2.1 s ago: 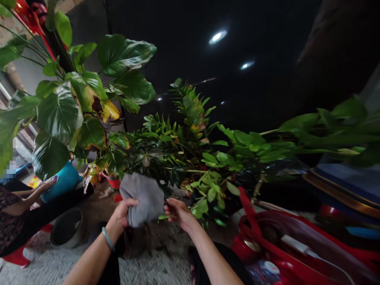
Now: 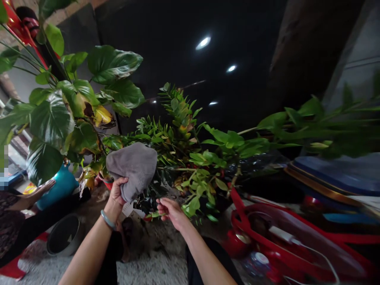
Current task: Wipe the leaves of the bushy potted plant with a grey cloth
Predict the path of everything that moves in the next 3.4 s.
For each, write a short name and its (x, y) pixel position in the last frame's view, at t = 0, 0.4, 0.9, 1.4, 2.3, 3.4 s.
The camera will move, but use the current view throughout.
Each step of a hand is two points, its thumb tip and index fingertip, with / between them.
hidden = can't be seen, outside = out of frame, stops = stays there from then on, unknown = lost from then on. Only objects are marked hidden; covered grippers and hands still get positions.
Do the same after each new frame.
grey cloth: (134, 168) (126, 192) (120, 210) (125, 214) (140, 196) (152, 184)
left hand: (130, 185)/(131, 177) (116, 200)/(117, 190) (111, 215)/(116, 206) (120, 215)/(124, 208) (134, 200)/(137, 195) (125, 195)/(126, 197)
right hand: (159, 200)/(157, 201) (160, 202)/(158, 204) (160, 202)/(158, 204) (158, 203)/(157, 204) (162, 207)/(161, 206) (150, 191)/(158, 187)

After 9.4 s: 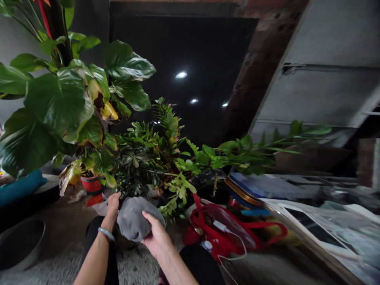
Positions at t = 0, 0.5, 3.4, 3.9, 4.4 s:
grey cloth: (138, 219) (136, 216) (157, 168) (161, 172) (164, 173)
left hand: (122, 189)/(122, 196) (116, 192)/(114, 192) (127, 189)/(125, 183) (128, 190)/(127, 186) (124, 191)/(124, 190)
right hand: (143, 207)/(142, 208) (141, 211)/(141, 212) (159, 174)/(160, 173) (158, 178)/(163, 175) (156, 182)/(162, 179)

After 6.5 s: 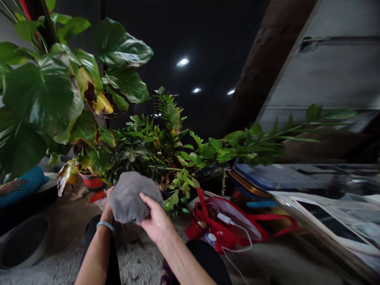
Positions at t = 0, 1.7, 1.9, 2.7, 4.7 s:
grey cloth: (134, 197) (141, 198) (151, 180) (149, 207) (134, 194)
right hand: (141, 194)/(140, 194) (152, 195)/(150, 192) (154, 189)/(152, 188) (154, 200)/(154, 200) (140, 193)/(140, 193)

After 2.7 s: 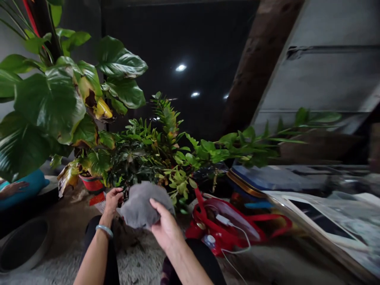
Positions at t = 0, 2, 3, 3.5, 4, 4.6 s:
grey cloth: (146, 205) (132, 193) (151, 238) (145, 255) (143, 261) (133, 259)
right hand: (151, 198)/(151, 199) (138, 192)/(137, 192) (155, 245)/(151, 242) (145, 264)/(141, 259) (161, 265)/(155, 252) (152, 223)/(159, 235)

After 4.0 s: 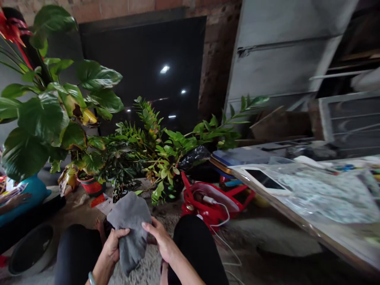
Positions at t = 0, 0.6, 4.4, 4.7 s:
grey cloth: (131, 227) (125, 230) (129, 187) (122, 193)
left hand: (131, 230)/(128, 224) (122, 226)/(128, 226) (127, 188)/(126, 187) unknown
right hand: (142, 225)/(140, 220) (138, 201)/(144, 209) (156, 192)/(157, 192) (153, 192)/(155, 194)

